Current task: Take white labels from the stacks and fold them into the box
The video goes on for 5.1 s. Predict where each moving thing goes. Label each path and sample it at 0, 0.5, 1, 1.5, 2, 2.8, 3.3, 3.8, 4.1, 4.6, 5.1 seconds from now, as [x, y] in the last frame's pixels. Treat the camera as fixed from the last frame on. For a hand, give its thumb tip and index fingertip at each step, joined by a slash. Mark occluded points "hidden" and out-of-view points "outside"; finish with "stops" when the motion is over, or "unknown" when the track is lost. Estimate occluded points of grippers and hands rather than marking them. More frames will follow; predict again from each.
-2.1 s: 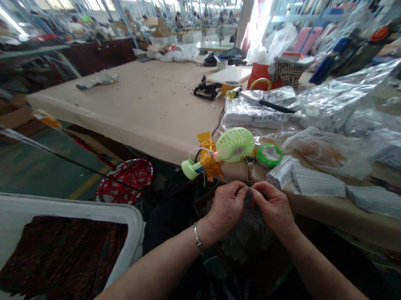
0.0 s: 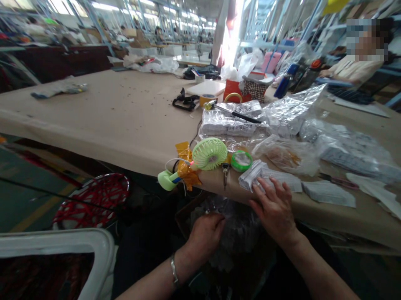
white label bundle: [258, 185] [255, 204] [254, 220] [262, 224] [258, 225] [254, 228] [249, 228] [253, 238] [249, 245] [252, 257] [244, 245]
left hand: [222, 222]/[228, 226] [253, 200]/[260, 209] [260, 207]/[261, 211] [270, 213]/[273, 216] [264, 214]/[267, 217] [263, 219]/[261, 218] [258, 213]/[256, 219] [259, 222]/[264, 232] [262, 231]/[264, 242] [271, 246]/[266, 259] [259, 235]/[257, 244]
right hand: [254, 199]/[253, 186] [260, 211]/[254, 212] [281, 203]/[278, 190] [270, 228]/[264, 230] [308, 215]/[321, 197] [259, 238]/[251, 239] [255, 241]/[247, 241] [259, 221]/[259, 222] [255, 226]/[255, 226] [260, 247]/[254, 241] [252, 234]/[245, 215]

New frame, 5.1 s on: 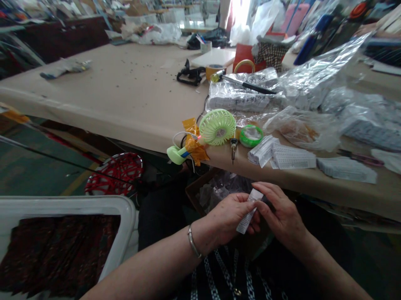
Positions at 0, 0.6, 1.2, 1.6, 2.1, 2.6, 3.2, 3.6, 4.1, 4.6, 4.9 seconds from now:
white label bundle: [249, 211] [237, 202] [230, 177] [229, 172] [230, 179] hidden hidden hidden hidden hidden hidden
white printed label strips: hidden hidden hidden hidden hidden hidden [268, 172] [268, 175] [234, 196] [188, 247] [186, 245]
left hand: [265, 202]/[262, 211] [248, 191]/[248, 201] [228, 171]/[232, 172] [228, 162]/[231, 169] [228, 169]/[232, 175] [222, 178]/[228, 175] [232, 179]/[233, 182] [239, 184]/[239, 189] [237, 188]/[240, 190] [194, 233]/[197, 237] [191, 233]/[194, 239]
right hand: [258, 202]/[252, 186] [245, 189]/[244, 188] [233, 169]/[234, 173] [233, 163]/[233, 166] [234, 169]/[233, 172] [266, 172]/[266, 161] [273, 178]/[267, 176] [271, 185]/[266, 183] [243, 212]/[235, 208] [227, 203]/[228, 199] unknown

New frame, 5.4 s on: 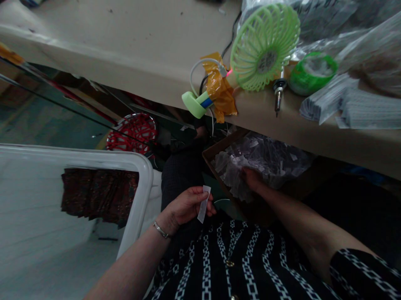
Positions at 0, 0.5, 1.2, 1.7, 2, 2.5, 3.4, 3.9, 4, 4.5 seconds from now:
white printed label strips: [204, 203] [205, 203] [225, 181] [241, 202] [241, 190] [249, 194] [248, 191] [249, 196] [245, 197] hidden
left hand: [209, 194]/[211, 199] [209, 194]/[213, 199] [240, 169]/[239, 168] [270, 188]/[263, 190] [255, 167]/[268, 183] [268, 184]/[265, 195] [261, 177]/[255, 189] [257, 179]/[253, 186] [258, 180]/[255, 186] [265, 187]/[262, 193]

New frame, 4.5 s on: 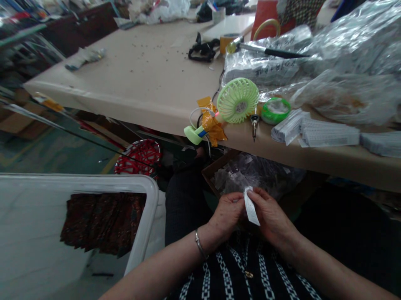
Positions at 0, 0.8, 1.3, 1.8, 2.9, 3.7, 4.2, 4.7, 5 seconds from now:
white label bundle: [251, 206] [250, 200] [251, 204] [252, 206] [248, 200] [247, 204] [261, 198] hidden hidden
white printed label strips: hidden hidden hidden hidden hidden hidden [247, 222] [234, 212] [241, 214]
left hand: [254, 198]/[254, 204] [256, 195]/[256, 208] [260, 199]/[257, 213] [261, 200]/[258, 215] [255, 195]/[256, 205] [254, 199]/[255, 210] [255, 209]/[255, 208] [238, 176]/[248, 184] [242, 176]/[256, 186]
right hand: [247, 192]/[248, 192] [251, 192]/[253, 193] [254, 188]/[254, 190] [254, 189]/[257, 193] [255, 185]/[249, 184] [249, 195]/[248, 193] [264, 199]/[262, 199] [267, 186]/[267, 180] [264, 188]/[260, 186]

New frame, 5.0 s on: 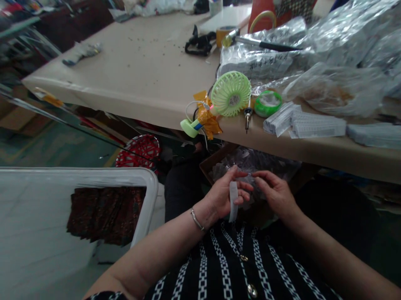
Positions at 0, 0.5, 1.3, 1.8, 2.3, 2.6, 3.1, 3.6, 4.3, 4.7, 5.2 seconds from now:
white printed label strips: [233, 201] [239, 203] [253, 178] [248, 175] [245, 168] [257, 174] [257, 174] [263, 171] [273, 170] [271, 171] [269, 176]
left hand: [235, 167]/[248, 175] [244, 162]/[253, 171] [247, 167]/[255, 171] [252, 171]/[251, 171] [245, 165]/[241, 165] [251, 165]/[248, 152] [265, 158]/[263, 164] [269, 158]/[268, 159] [284, 156]/[283, 160] [280, 158]/[278, 160] [275, 164]/[274, 164]
right hand: [256, 178]/[252, 176] [241, 183]/[244, 186] [269, 191]/[262, 193] [266, 189]/[264, 187] [256, 177]/[256, 178] [268, 169]/[271, 172] [306, 146]/[306, 132] [318, 145]/[314, 140] [280, 177]/[271, 176] [285, 176]/[276, 170] [366, 157]/[367, 144]

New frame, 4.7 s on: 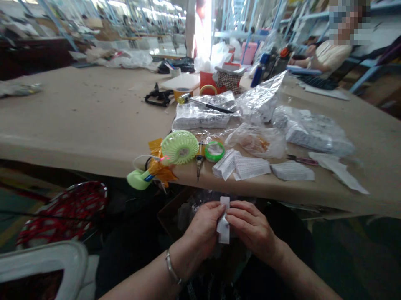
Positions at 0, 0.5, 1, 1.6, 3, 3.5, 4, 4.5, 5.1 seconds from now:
white printed label strips: [224, 220] [226, 223] [236, 257] [227, 252] [191, 237] [186, 204] [184, 235] [181, 259] [185, 261]
red-handled thread snips: [302, 160] [302, 160] hidden hidden hidden hidden [214, 183] [212, 180] [212, 180]
left hand: [231, 204]/[230, 206] [230, 208]/[230, 208] [243, 239]/[244, 243] [228, 239]/[226, 242] [197, 226]/[199, 237] [173, 204]/[181, 210] unknown
right hand: [237, 223]/[227, 219] [291, 191]/[289, 180] [259, 229]/[254, 227] [236, 261]/[227, 263] unknown

